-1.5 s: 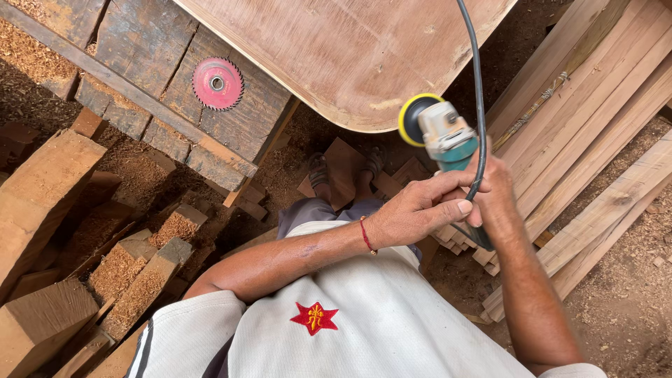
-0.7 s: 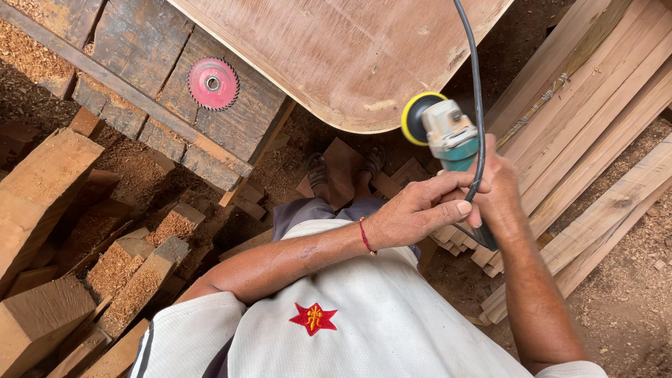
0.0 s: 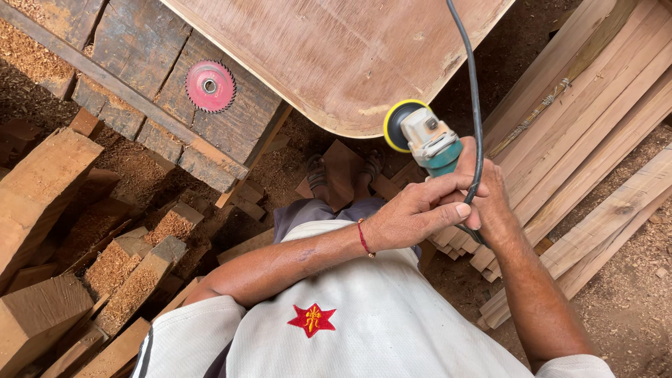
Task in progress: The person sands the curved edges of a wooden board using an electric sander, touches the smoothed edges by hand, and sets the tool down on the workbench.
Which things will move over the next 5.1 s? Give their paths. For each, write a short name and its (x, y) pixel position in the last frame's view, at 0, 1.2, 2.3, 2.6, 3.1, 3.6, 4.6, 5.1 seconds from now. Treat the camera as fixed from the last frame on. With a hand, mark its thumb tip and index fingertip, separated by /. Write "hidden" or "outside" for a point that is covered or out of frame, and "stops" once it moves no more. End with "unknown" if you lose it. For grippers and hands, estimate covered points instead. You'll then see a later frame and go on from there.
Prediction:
teal electric sander with yellow disc: (439, 153) (444, 145) (579, 225) (556, 213) (516, 215) (503, 240) (501, 197) (417, 181)
black power cord: (476, 105) (476, 96) (411, 151) (411, 151) (411, 151) (411, 151) (286, 158) (297, 130)
left hand: (466, 210)/(486, 190) (470, 209)/(487, 194) (357, 148)/(383, 118) (313, 147)/(334, 110) (339, 153)/(365, 124) (240, 102)/(259, 62) (279, 140)/(285, 114) (295, 159)/(308, 127)
right hand: (434, 183)/(460, 156) (437, 175)/(462, 143) (574, 211)/(594, 203) (535, 213)/(579, 190) (497, 214)/(515, 198) (489, 240)/(510, 222) (486, 196)/(510, 180) (396, 196)/(441, 176)

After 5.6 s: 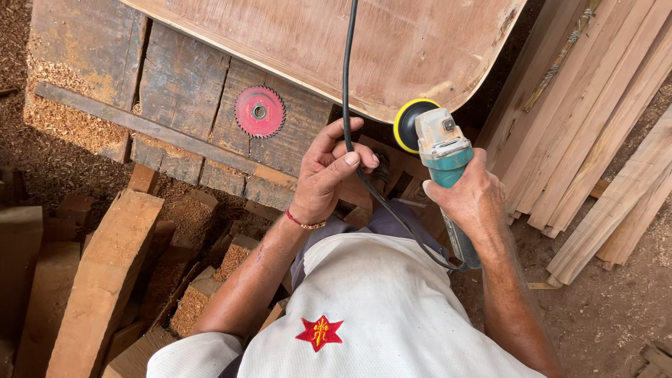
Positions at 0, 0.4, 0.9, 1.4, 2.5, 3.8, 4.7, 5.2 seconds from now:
teal electric sander with yellow disc: (448, 163) (483, 155) (482, 158) (483, 158) (460, 161) (437, 162) (421, 159) (430, 164)
black power cord: (346, 126) (355, 126) (357, 123) (361, 127) (362, 126) (366, 125) (330, 132) (326, 130)
left hand: (353, 157)/(358, 122) (363, 165)/(368, 128) (365, 170)/(369, 132) (369, 173)/(373, 134) (369, 171)/(375, 133) (372, 171)/(378, 132) (325, 166)/(340, 132) (319, 167)/(336, 137)
right hand: (431, 184)/(470, 156) (462, 173)/(506, 150) (461, 177)/(502, 153) (461, 179)/(502, 155) (440, 182)/(479, 154) (423, 186)/(457, 159) (403, 183)/(442, 159) (410, 184)/(453, 164)

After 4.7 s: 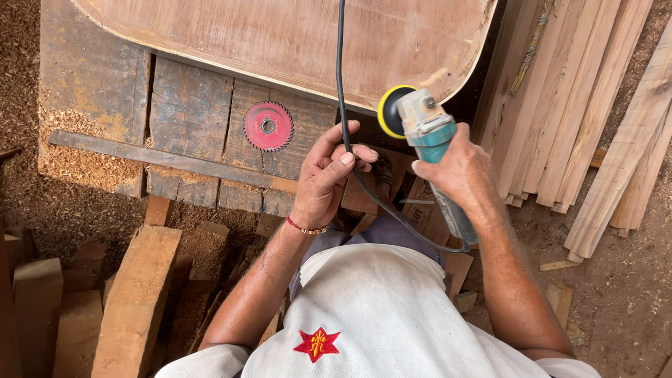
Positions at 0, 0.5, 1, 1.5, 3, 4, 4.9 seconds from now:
teal electric sander with yellow disc: (432, 143) (441, 147) (470, 140) (430, 149) (403, 142) (417, 146) (492, 121)
black power cord: (344, 126) (332, 127) (324, 125) (308, 131) (271, 137) (311, 128) (387, 97)
left hand: (348, 157)/(354, 124) (342, 159)/(352, 129) (338, 162)/(347, 134) (326, 162)/(336, 132) (304, 162)/(317, 132) (327, 155)/(334, 131) (383, 139)/(377, 133)
right hand: (419, 168)/(452, 139) (425, 169)/(463, 143) (446, 159)/(488, 137) (412, 170)/(448, 142) (386, 165)/(424, 141) (403, 170)/(437, 142) (477, 144)/(511, 116)

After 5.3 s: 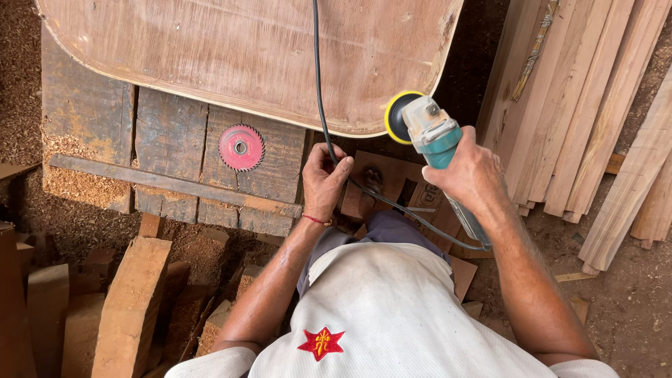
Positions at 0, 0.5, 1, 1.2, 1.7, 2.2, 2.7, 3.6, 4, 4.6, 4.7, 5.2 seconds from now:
teal electric sander with yellow disc: (439, 147) (487, 93) (589, 124) (594, 127) (573, 133) (527, 143) (384, 153) (300, 131) (335, 140) (273, 121) (279, 123) (340, 142)
black power cord: (324, 128) (386, 118) (459, 89) (273, 32) stops
left hand: (350, 159)/(341, 157) (378, 163)/(372, 123) (441, 130)/(436, 72) (411, 149)/(416, 97) (369, 92)/(329, 55) (355, 117)/(331, 76) (245, 92)/(218, 62) (192, 129)/(187, 89) (187, 166)/(154, 149) (186, 167)/(159, 151) stops
right hand: (430, 168)/(457, 139) (472, 119)/(508, 89) (556, 134)/(577, 109) (558, 138)/(581, 106) (546, 142)/(567, 111) (505, 160)/(522, 123) (379, 180)/(402, 138) (300, 159)/(316, 113) (329, 166)/(345, 114) (277, 150)/(284, 102) (283, 151)/(288, 100) (336, 168)/(347, 116)

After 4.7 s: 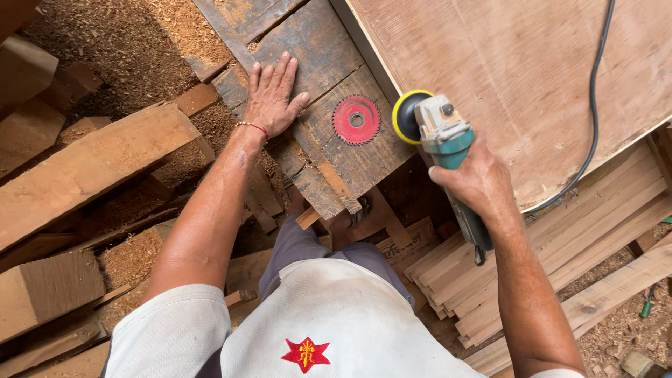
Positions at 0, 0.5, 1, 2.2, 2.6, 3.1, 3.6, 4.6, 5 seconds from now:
teal electric sander with yellow disc: (449, 147) (479, 201) (458, 160) (396, 23) (430, 59) (408, 27) (430, 70) (470, 165) (441, 114)
right hand: (436, 171)/(470, 137) (463, 218)/(498, 186) (442, 181)/(477, 144) (385, 60)/(418, 15) (417, 90)/(453, 43) (399, 62)/(432, 12) (419, 100)/(453, 52) (453, 187)/(489, 154) (428, 139)/(463, 100)

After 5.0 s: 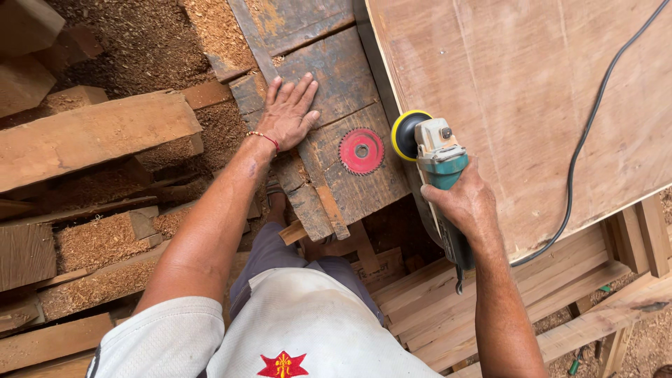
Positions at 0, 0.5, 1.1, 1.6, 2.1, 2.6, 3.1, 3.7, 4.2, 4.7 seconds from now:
teal electric sander with yellow disc: (443, 170) (430, 112) (436, 121) (459, 221) (471, 263) (454, 234) (431, 173) (425, 166) (413, 108) (405, 94)
left hand: (317, 113)/(313, 82) (316, 112)/(314, 83) (318, 114)/(315, 84) (326, 107)/(323, 71) (389, 170)/(434, 165) (366, 102)/(406, 81) (353, 63)/(390, 37) (280, 58)/(304, 17) (275, 82)/(289, 35) (277, 92)/(289, 45)
right hand: (428, 191)/(464, 162) (414, 139)/(454, 104) (422, 148)/(459, 117) (443, 241)/(480, 217) (453, 276)/(493, 264) (436, 248)/(475, 236) (413, 188)/(452, 181) (405, 180)/(447, 174) (391, 128)/(433, 124) (385, 115)/(426, 110)

